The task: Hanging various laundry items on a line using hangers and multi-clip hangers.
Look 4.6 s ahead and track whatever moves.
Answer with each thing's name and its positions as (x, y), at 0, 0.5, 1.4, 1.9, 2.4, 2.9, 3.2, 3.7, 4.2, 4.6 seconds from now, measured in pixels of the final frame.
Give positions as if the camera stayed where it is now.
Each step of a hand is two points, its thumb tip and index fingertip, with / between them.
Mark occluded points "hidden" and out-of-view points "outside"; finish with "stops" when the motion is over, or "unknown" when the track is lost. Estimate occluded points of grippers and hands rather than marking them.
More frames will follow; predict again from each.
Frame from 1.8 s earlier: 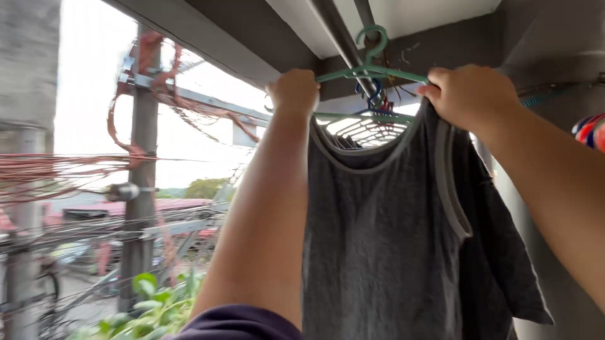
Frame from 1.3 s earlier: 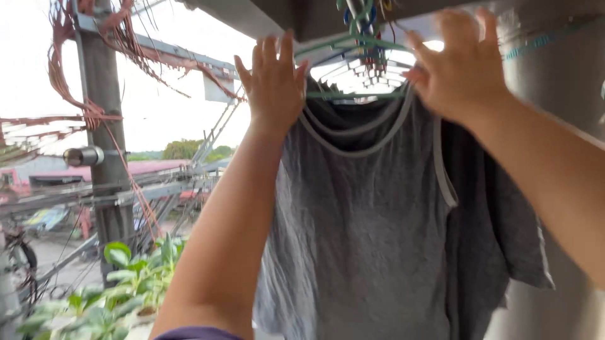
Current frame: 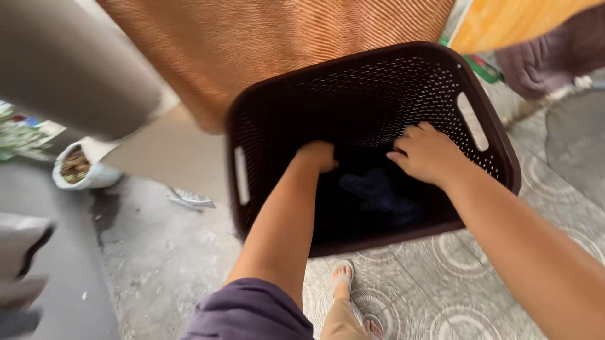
blue collared shirt: (378, 194) (391, 193) hidden outside (397, 261) outside outside hidden outside outside
left hand: (336, 162)/(331, 155) (370, 184)/(369, 179) outside (332, 240)/(311, 222) (360, 165)/(356, 140) (347, 200)/(339, 225) (340, 321)/(327, 328) outside outside outside
right hand: (392, 156)/(399, 151) (423, 148)/(427, 148) (589, 180)/outside (439, 225)/(448, 197) (519, 180)/(500, 160) (438, 284)/(435, 257) (418, 262)/(409, 232) unknown

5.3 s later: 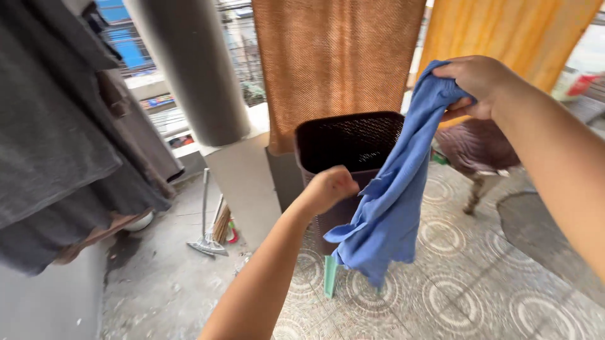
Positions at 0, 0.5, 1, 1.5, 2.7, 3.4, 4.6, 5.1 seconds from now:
blue collared shirt: (395, 194) (424, 195) (488, 174) (580, 207) (536, 208) (544, 261) (572, 232) (542, 188)
left hand: (359, 189)/(353, 187) (352, 153)/(356, 152) (498, 103)/(479, 117) (558, 135)/(550, 93) (446, 196)/(411, 196) (569, 158)/(562, 149) (481, 164)/(483, 159) (494, 112)/(472, 97)
right hand: (436, 71)/(431, 80) (552, 74)/(549, 81) (571, 60)/(538, 61) (509, 117)/(511, 98) (555, 114)/(545, 118) (530, 221)/(548, 208) (600, 152)/(603, 140) (594, 107)/(588, 113)

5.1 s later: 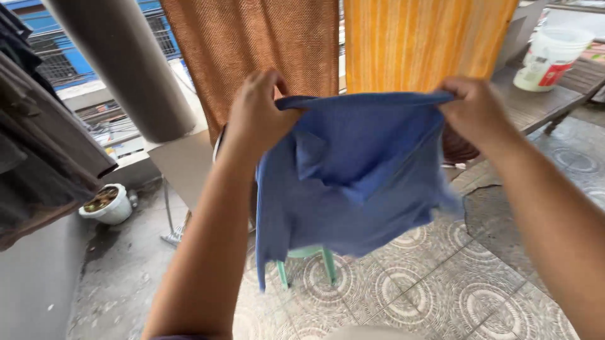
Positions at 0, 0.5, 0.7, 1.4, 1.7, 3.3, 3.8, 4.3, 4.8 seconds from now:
blue collared shirt: (350, 175) (350, 233) (332, 254) (288, 183) (289, 186) (263, 163) (263, 163) (295, 177) (280, 119)
red plastic hanger: hidden hidden hidden hidden hidden outside (321, 110) (275, 131) (263, 114)
left hand: (300, 106)/(281, 93) (239, 198)/(235, 186) (232, 217)/(224, 218) (248, 162)/(235, 153) (245, 162)/(237, 154) outside (276, 140)/(271, 142) (265, 160)/(263, 164) (219, 112)/(221, 113)
right hand: (432, 99)/(431, 105) (422, 190)/(415, 165) (412, 200)/(414, 194) (329, 158)/(338, 154) (329, 161)/(338, 154) outside (337, 112)/(331, 120) (296, 128)/(291, 139) (282, 100)/(286, 109)

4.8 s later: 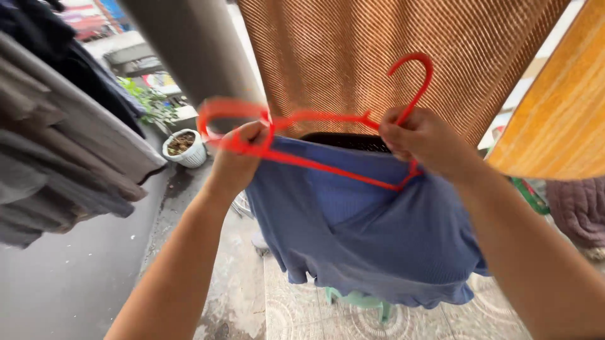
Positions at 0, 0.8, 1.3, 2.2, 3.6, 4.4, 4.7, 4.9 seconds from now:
blue collared shirt: (364, 227) outside outside hidden outside hidden hidden outside
red plastic hanger: (340, 142) (373, 223) (199, 313) outside outside outside outside outside
left hand: (267, 131)/(271, 129) (172, 204)/(184, 183) (85, 320)/(114, 287) outside outside outside outside outside
right hand: (383, 125)/(385, 139) (358, 224)/(373, 218) (194, 290)/(223, 285) outside/(282, 325) outside outside outside outside

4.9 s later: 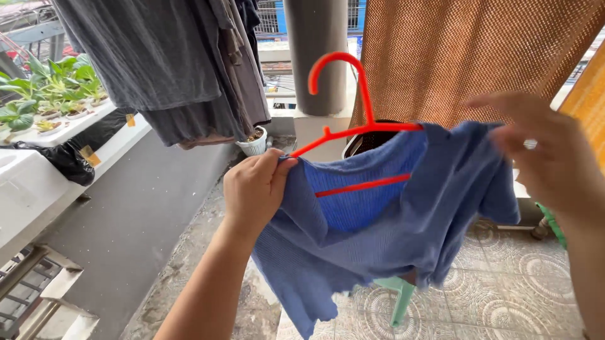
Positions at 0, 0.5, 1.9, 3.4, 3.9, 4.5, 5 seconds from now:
blue collared shirt: (364, 227) (334, 224) outside hidden hidden hidden hidden
red plastic hanger: (367, 144) (342, 132) outside hidden hidden hidden hidden
black underwear: hidden hidden hidden hidden (421, 250) (441, 196) (510, 213)
left hand: (293, 156)/(282, 158) (273, 134)/(259, 131) outside (381, 235)/(397, 224) (403, 246)/(406, 242) (448, 184)/(457, 191) (521, 123)/(543, 122)
right hand: (490, 129)/(478, 103) (389, 129)/(403, 123) outside (462, 224)/(464, 229) (459, 220)/(461, 224) (467, 198)/(478, 193) outside

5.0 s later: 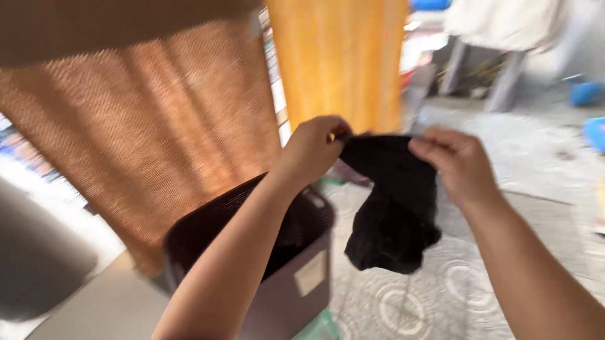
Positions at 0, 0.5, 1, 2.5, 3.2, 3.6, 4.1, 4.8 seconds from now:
black underwear: (395, 203) outside outside outside outside outside outside outside
left hand: (340, 142)/(349, 133) outside outside outside outside outside outside outside
right hand: (414, 146)/(415, 153) outside outside outside outside outside outside outside

